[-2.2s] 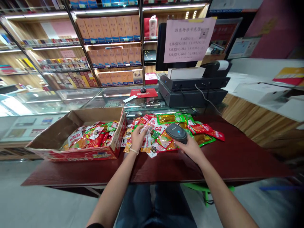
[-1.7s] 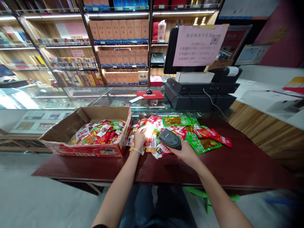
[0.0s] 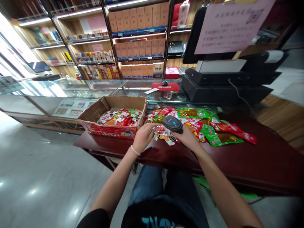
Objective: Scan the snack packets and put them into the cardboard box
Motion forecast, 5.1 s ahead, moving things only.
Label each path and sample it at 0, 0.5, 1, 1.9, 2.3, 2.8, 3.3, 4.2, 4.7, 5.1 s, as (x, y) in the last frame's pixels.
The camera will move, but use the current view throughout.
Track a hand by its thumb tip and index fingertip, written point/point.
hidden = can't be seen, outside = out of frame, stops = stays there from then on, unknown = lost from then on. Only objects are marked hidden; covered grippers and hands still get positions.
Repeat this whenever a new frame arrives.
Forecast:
handheld barcode scanner: (173, 124) (176, 131) (182, 129) (183, 129) (182, 129) (178, 117) (163, 113) (184, 116) (190, 111) (189, 113)
small yellow and white snack packet: hidden hidden (160, 131) (160, 115) (160, 116) (145, 103) hidden hidden hidden hidden
white snack packet with dark red contents: (161, 130) (160, 128) (160, 128) (160, 128) (160, 128) (160, 128) (160, 128) (164, 129) (165, 109) (168, 114)
left hand: (155, 131)/(159, 125) (160, 140)/(158, 140) (156, 126)/(157, 128) (159, 119)/(158, 117) (161, 119)/(159, 117) (141, 107)/(142, 102) (119, 116)/(123, 108) (161, 136)/(168, 128) (167, 107)/(165, 104) (170, 117)/(169, 113)
right hand: (171, 132)/(170, 126) (174, 138)/(174, 132) (179, 137)/(179, 133) (180, 135)/(183, 125) (179, 136)/(180, 127) (174, 123)/(175, 124) (160, 120)/(162, 117) (182, 122)/(183, 121) (187, 116)/(190, 121) (186, 119)/(187, 119)

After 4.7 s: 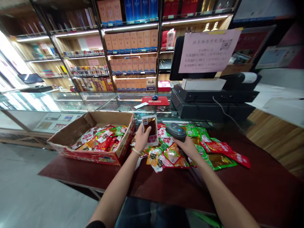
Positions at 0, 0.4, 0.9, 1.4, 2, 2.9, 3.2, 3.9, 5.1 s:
handheld barcode scanner: (176, 132) (176, 134) (174, 137) (177, 134) (167, 135) (176, 136) (178, 134) stops
white snack packet with dark red contents: (150, 129) (155, 133) (158, 137) (148, 115) (91, 132) stops
small yellow and white snack packet: (153, 157) (153, 157) (153, 157) (153, 157) (153, 157) (153, 157) (157, 144) (154, 133) (153, 134)
left hand: (151, 128)/(149, 124) (157, 137)/(156, 132) (157, 139)/(157, 138) (144, 122)/(144, 114) (109, 129)/(112, 123) (155, 153)/(156, 151) (155, 138)/(155, 138) (152, 134)/(149, 131) (152, 130)/(158, 131)
right hand: (172, 138)/(177, 143) (172, 141)/(174, 140) (172, 144)/(171, 137) (172, 141)/(176, 146) (163, 143)/(167, 146) (172, 143)/(176, 146) (174, 142)/(178, 145) stops

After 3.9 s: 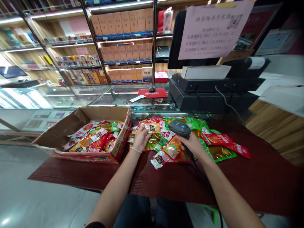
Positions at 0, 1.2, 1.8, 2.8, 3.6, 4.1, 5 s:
handheld barcode scanner: (180, 128) (180, 128) (180, 128) (175, 131) (163, 125) (181, 124) (184, 124)
small yellow and white snack packet: (152, 127) (151, 129) (148, 131) (146, 120) hidden hidden hidden
green snack packet with clear window: (157, 141) (157, 141) (157, 141) (157, 141) (157, 141) (157, 140) (149, 130)
left hand: (150, 130)/(147, 127) (150, 125)/(157, 126) (146, 127)/(151, 127) (151, 122)/(148, 116) (102, 128)/(106, 122) (157, 143)/(163, 136) (147, 124)/(144, 120)
right hand: (175, 136)/(179, 138) (175, 135)/(178, 137) (175, 135)/(180, 139) (170, 141)/(174, 142) (158, 132)/(163, 136) (175, 131)/(180, 136) (178, 131)/(181, 136)

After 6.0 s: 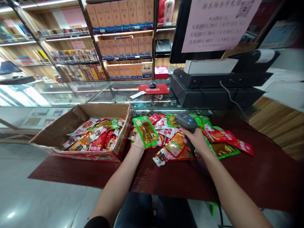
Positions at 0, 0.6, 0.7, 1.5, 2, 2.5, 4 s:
handheld barcode scanner: (186, 122) (188, 121) (189, 121) (187, 123) (170, 121) (183, 116) (193, 125)
green snack packet with clear window: (146, 131) (149, 123) (149, 123) (148, 117) (100, 115) (85, 132) (85, 132)
orange snack packet with red border: (176, 144) (176, 144) (176, 144) (176, 144) (176, 144) (176, 144) (155, 123)
left hand: (145, 123)/(149, 126) (152, 123)/(150, 121) (151, 122)/(149, 122) (149, 117)/(143, 113) (92, 123)/(96, 115) (123, 124)/(128, 117) (156, 125)/(154, 124)
right hand: (180, 128)/(183, 133) (181, 127)/(185, 133) (181, 128)/(185, 133) (180, 131)/(184, 136) (165, 130)/(170, 134) (176, 125)/(181, 130) (187, 131)/(190, 125)

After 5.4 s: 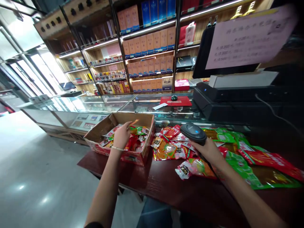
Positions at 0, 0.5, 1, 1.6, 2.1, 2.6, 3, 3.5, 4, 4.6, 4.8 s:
handheld barcode scanner: (194, 133) (197, 130) (215, 133) (209, 136) (205, 138) (199, 143) (206, 137) (202, 134) (206, 141) (251, 165) (248, 162)
orange snack packet with red border: (133, 124) (125, 128) stops
long red snack packet: (171, 132) (171, 132) (178, 130) (175, 129) (171, 130) (168, 129) (174, 127) (142, 114) (126, 134) stops
orange snack packet with red border: (202, 168) (202, 168) (202, 168) (202, 168) (202, 168) (202, 168) (202, 168) (202, 168) (202, 168) (211, 170) (214, 166)
left hand: (131, 128)/(133, 123) (141, 127)/(143, 124) (178, 135)/(178, 129) (177, 135)/(175, 131) (174, 131)/(172, 130) (172, 131)/(168, 131) (180, 132)/(173, 129) (138, 123)/(138, 116) (156, 137)/(159, 132) (214, 185)/(213, 168) (210, 175)/(211, 170)
right hand: (187, 141)/(192, 145) (192, 137)/(196, 142) (209, 139)/(214, 147) unknown

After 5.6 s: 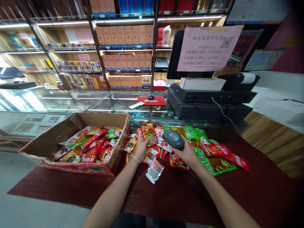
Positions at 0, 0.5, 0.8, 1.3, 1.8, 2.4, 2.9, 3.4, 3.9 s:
handheld barcode scanner: (173, 139) (175, 142) (177, 140) (168, 140) (171, 141) (175, 141) (173, 144) (166, 150) (170, 146)
orange snack packet with red border: (149, 134) (151, 135) (149, 127) (98, 134) hidden hidden hidden hidden hidden
small pink and white snack packet: (155, 171) (155, 171) (155, 171) (155, 171) (155, 171) (156, 172) (149, 145) (146, 143) (147, 141)
left hand: (151, 138)/(145, 130) (153, 140)/(149, 131) (146, 133)/(145, 124) (98, 135)/(96, 122) (120, 138)/(125, 130) (156, 176)/(161, 164) (149, 145)/(147, 142) (148, 146)/(145, 140) (146, 142)/(144, 137)
right hand: (170, 146)/(172, 137) (171, 149)/(171, 142) (172, 147)/(176, 153) (163, 149)/(169, 155) (166, 150)/(173, 156) (172, 150)/(177, 153) (169, 151)/(170, 148) (164, 160)/(162, 151) (166, 155)/(166, 151)

